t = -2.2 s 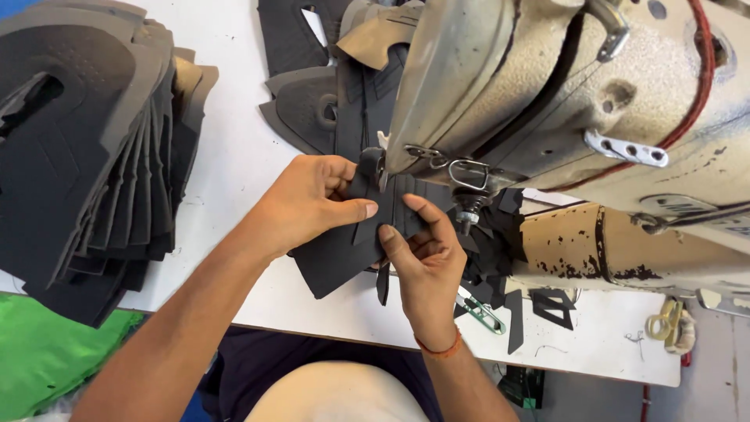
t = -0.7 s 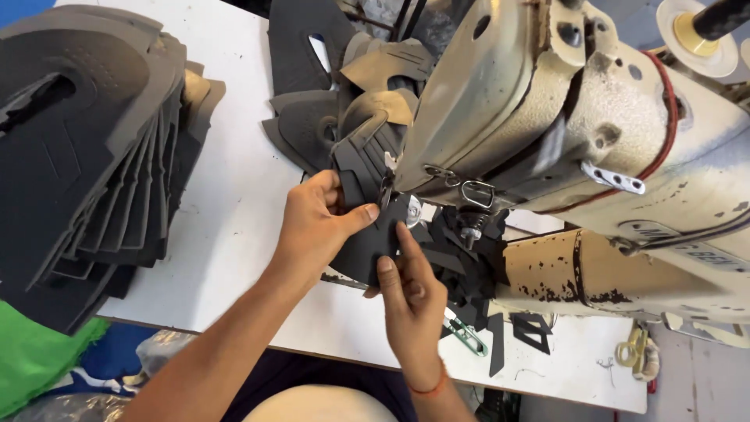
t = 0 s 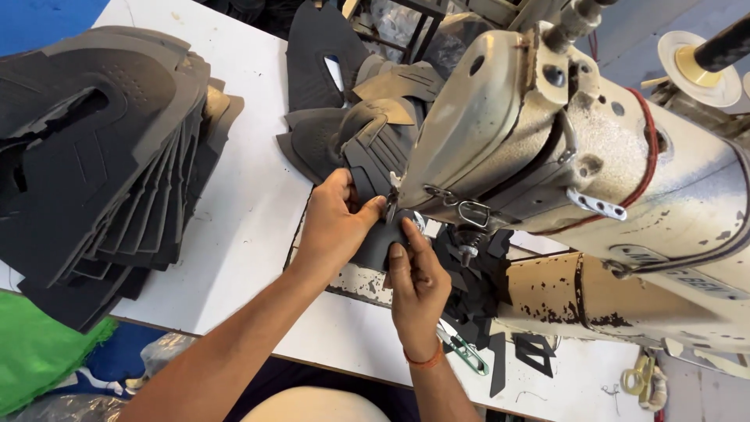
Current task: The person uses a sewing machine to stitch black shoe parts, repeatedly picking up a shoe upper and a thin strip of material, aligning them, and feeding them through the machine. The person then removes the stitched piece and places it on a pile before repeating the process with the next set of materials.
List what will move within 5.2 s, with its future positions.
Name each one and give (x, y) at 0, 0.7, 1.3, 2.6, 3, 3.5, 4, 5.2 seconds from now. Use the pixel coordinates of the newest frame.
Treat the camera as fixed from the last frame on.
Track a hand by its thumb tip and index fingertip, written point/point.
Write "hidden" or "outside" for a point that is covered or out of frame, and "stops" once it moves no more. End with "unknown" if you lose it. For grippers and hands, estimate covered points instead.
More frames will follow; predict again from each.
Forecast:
black shoe upper: (375, 170) (318, 224) (350, 281) (350, 242) (342, 236) (334, 215) (342, 182) (360, 182)
left hand: (383, 199)/(371, 194) (348, 266)/(348, 276) (381, 237)/(378, 230) (380, 205)/(372, 194) (383, 195)/(379, 172) (382, 239)/(375, 255) (379, 200)/(381, 199) (385, 205)/(387, 199)
right hand: (395, 250)/(402, 223) (420, 249)/(428, 237) (401, 267)/(403, 245) (398, 251)/(394, 241) (396, 244)/(397, 234) (393, 252)/(398, 238) (427, 272)/(428, 252) (621, 343)/(664, 360)

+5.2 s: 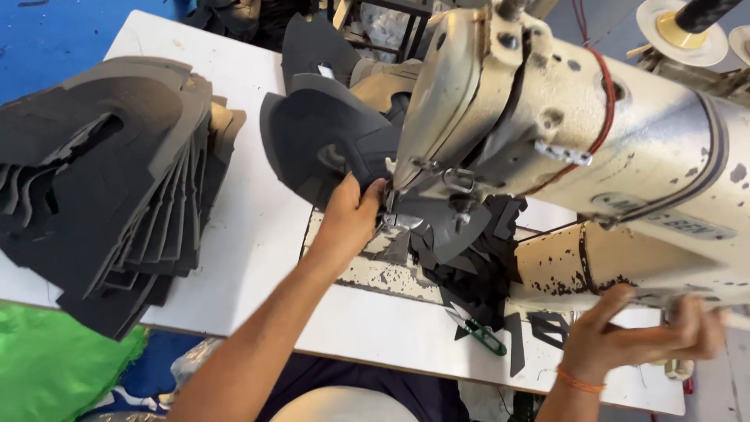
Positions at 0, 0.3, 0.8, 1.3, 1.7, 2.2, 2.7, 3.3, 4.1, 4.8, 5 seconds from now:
black shoe upper: (105, 164) (105, 164) (105, 164) (98, 165) (76, 138) (371, 323) (356, 327) (410, 325) (425, 356) (418, 360) (427, 357)
thin black strip: hidden hidden hidden hidden hidden hidden hidden (382, 386) (387, 406) (393, 414) (395, 406)
left hand: (384, 179)/(386, 175) (334, 217)/(329, 207) (314, 195)/(310, 186) (130, 134)/(99, 103) (147, 169)/(74, 100) (327, 374)/(325, 334) (327, 352)/(326, 340) (389, 360)/(395, 340) (398, 380)/(400, 362) (395, 398)/(409, 385) (413, 386)/(415, 369)
right hand: (629, 284)/(674, 296) (511, 325)/(523, 320) (399, 332)/(400, 324) (396, 331)/(399, 325) (392, 350)/(395, 343) (400, 365)/(394, 343) (442, 275)/(440, 257) (410, 367)/(417, 339) (419, 393)/(426, 363) (428, 396)/(433, 381) (432, 389)/(436, 372)

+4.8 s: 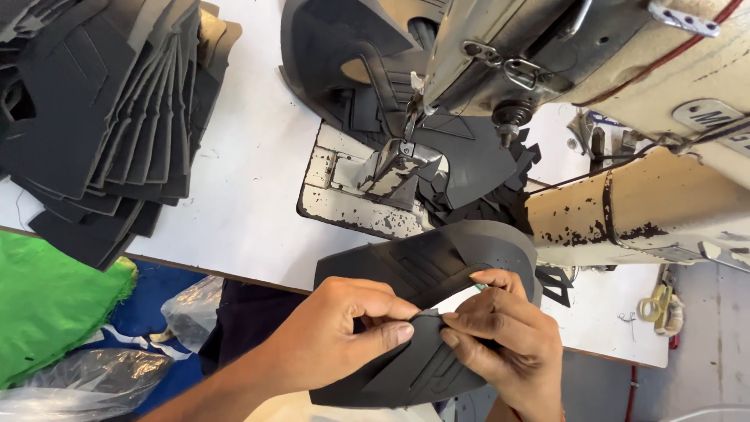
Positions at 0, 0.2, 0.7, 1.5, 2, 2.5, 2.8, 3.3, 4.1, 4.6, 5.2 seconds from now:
black shoe upper: (381, 91) (381, 91) (381, 91) (381, 91) (381, 91) (381, 91) (362, 56) (399, 50) outside stops
black shoe upper: (428, 305) (437, 303) (396, 181) (404, 182) (420, 177) (431, 175) (426, 182) (411, 183) (402, 154) (397, 132) (393, 117)
thin black strip: (404, 352) (407, 345) (387, 181) (394, 178) (394, 179) (402, 174) (401, 174) (395, 175) (395, 170) (391, 149) (398, 122)
left hand: (409, 335)/(423, 323) (428, 325)/(429, 309) (397, 148)/(395, 151) (399, 142)/(400, 142) (403, 150)/(402, 146) (408, 147)/(407, 141) (409, 146)/(408, 137) (400, 145)/(397, 142) (402, 148)/(402, 143) (401, 154)/(389, 153) (403, 138)/(406, 119)
right hand: (442, 337)/(449, 321) (447, 330)/(453, 312) (421, 173)/(421, 146) (424, 165)/(425, 139) (490, 202)/(502, 176) (678, 234)/(698, 233) (424, 96)/(428, 78) (504, 132)/(516, 125) (403, 191)/(425, 166) (412, 194)/(425, 163) (417, 166)/(428, 140)

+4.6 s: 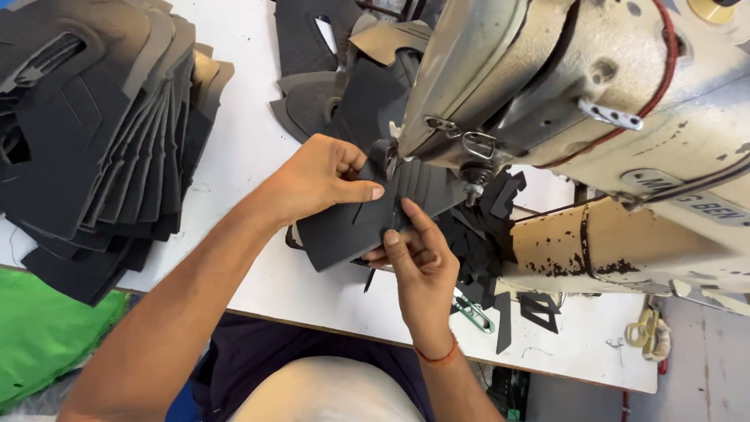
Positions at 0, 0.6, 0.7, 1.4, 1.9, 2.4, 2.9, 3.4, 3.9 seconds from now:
black shoe upper: (375, 170) (372, 154) (370, 149) (384, 141) (385, 135) (390, 131) (353, 147) (364, 232) (350, 230)
thin black strip: (369, 188) (377, 159) (377, 154) (366, 158) (371, 144) (375, 134) hidden hidden hidden
left hand: (378, 193)/(367, 191) (381, 176)/(385, 156) (381, 171)/(387, 153) (391, 186)/(380, 188) (386, 169)/(383, 164) (390, 165)/(390, 158) (351, 183)/(347, 200) (391, 187)/(368, 168) (384, 187)/(381, 194)
right hand: (390, 233)/(404, 200) (397, 203)/(408, 175) (397, 199)/(408, 176) (407, 237)/(426, 200) (395, 223)/(418, 188) (392, 222)/(419, 190) (432, 226)/(445, 196) (409, 218)/(412, 198) (401, 213)/(405, 192)

